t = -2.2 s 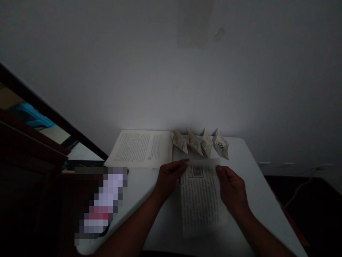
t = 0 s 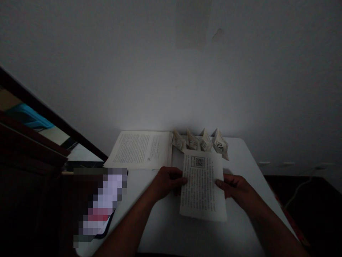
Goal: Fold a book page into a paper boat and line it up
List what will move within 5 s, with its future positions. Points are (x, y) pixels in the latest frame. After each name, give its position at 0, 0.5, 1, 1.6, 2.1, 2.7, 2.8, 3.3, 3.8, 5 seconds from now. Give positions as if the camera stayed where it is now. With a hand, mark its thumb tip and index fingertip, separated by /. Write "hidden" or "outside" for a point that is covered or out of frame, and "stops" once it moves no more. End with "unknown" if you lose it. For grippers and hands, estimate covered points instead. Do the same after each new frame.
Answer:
printed book page with QR code: (203, 184) (205, 184) (207, 187) (215, 208) (216, 201) (204, 199) (205, 195) (202, 196) (196, 200) (208, 204)
left hand: (188, 181)/(186, 181) (188, 178)/(185, 173) (184, 172)/(182, 169) (187, 174)/(185, 166) (174, 191)/(174, 187) (173, 213)/(177, 211) (174, 214)/(180, 213) (176, 217)/(183, 213) (171, 207)/(173, 209) (181, 224)/(190, 203)
right hand: (217, 182)/(211, 183) (220, 180)/(214, 181) (219, 182)/(212, 178) (215, 194)/(209, 193) (215, 183)/(222, 192) (201, 164)/(206, 163) (197, 159)/(201, 157) (202, 159)/(201, 151) (204, 202)/(201, 194) (224, 223)/(227, 218)

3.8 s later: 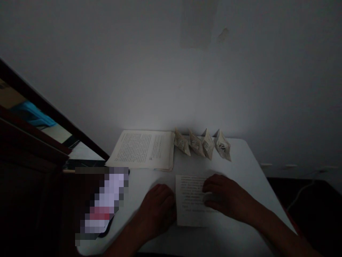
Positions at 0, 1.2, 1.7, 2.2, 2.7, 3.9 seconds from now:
printed book page with QR code: (199, 201) (211, 204) (209, 207) (209, 203) (207, 191) (204, 188)
left hand: (174, 207)/(175, 209) (184, 224)/(193, 203) (186, 208)/(187, 207) (184, 204)/(183, 206) (185, 202)/(183, 204) (188, 202)/(194, 187)
right hand: (207, 203)/(203, 195) (228, 224)/(231, 220) (224, 225)/(230, 219) (227, 224)/(229, 217) (228, 205)/(228, 204) (219, 185)/(227, 197)

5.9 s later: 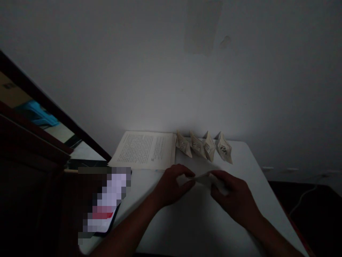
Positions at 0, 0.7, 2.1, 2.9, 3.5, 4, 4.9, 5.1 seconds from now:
printed book page with QR code: (202, 179) (204, 189) (202, 192) (201, 192) (200, 194) (199, 198) (201, 195) (202, 196)
left hand: (193, 183)/(194, 178) (196, 175)/(193, 174) (192, 173)/(190, 174) (191, 172)/(190, 173) (190, 171)/(188, 175) (190, 172)/(188, 176) (189, 174)/(188, 176) (190, 175)/(189, 178)
right hand: (213, 186)/(207, 175) (214, 174)/(209, 170) (214, 175)/(211, 172) (216, 174)/(212, 174) (214, 175)/(211, 178) (216, 177)/(215, 181) (219, 178)/(220, 178) (220, 177)/(220, 178)

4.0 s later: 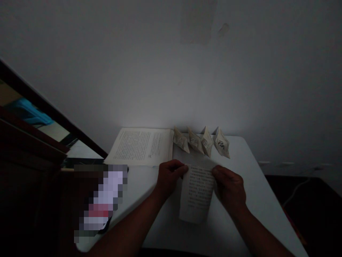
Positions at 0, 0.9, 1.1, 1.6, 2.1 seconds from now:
right hand: (213, 172)/(212, 176) (216, 173)/(217, 173) (217, 172)/(218, 173) (213, 171)/(211, 168) (212, 171)/(211, 175)

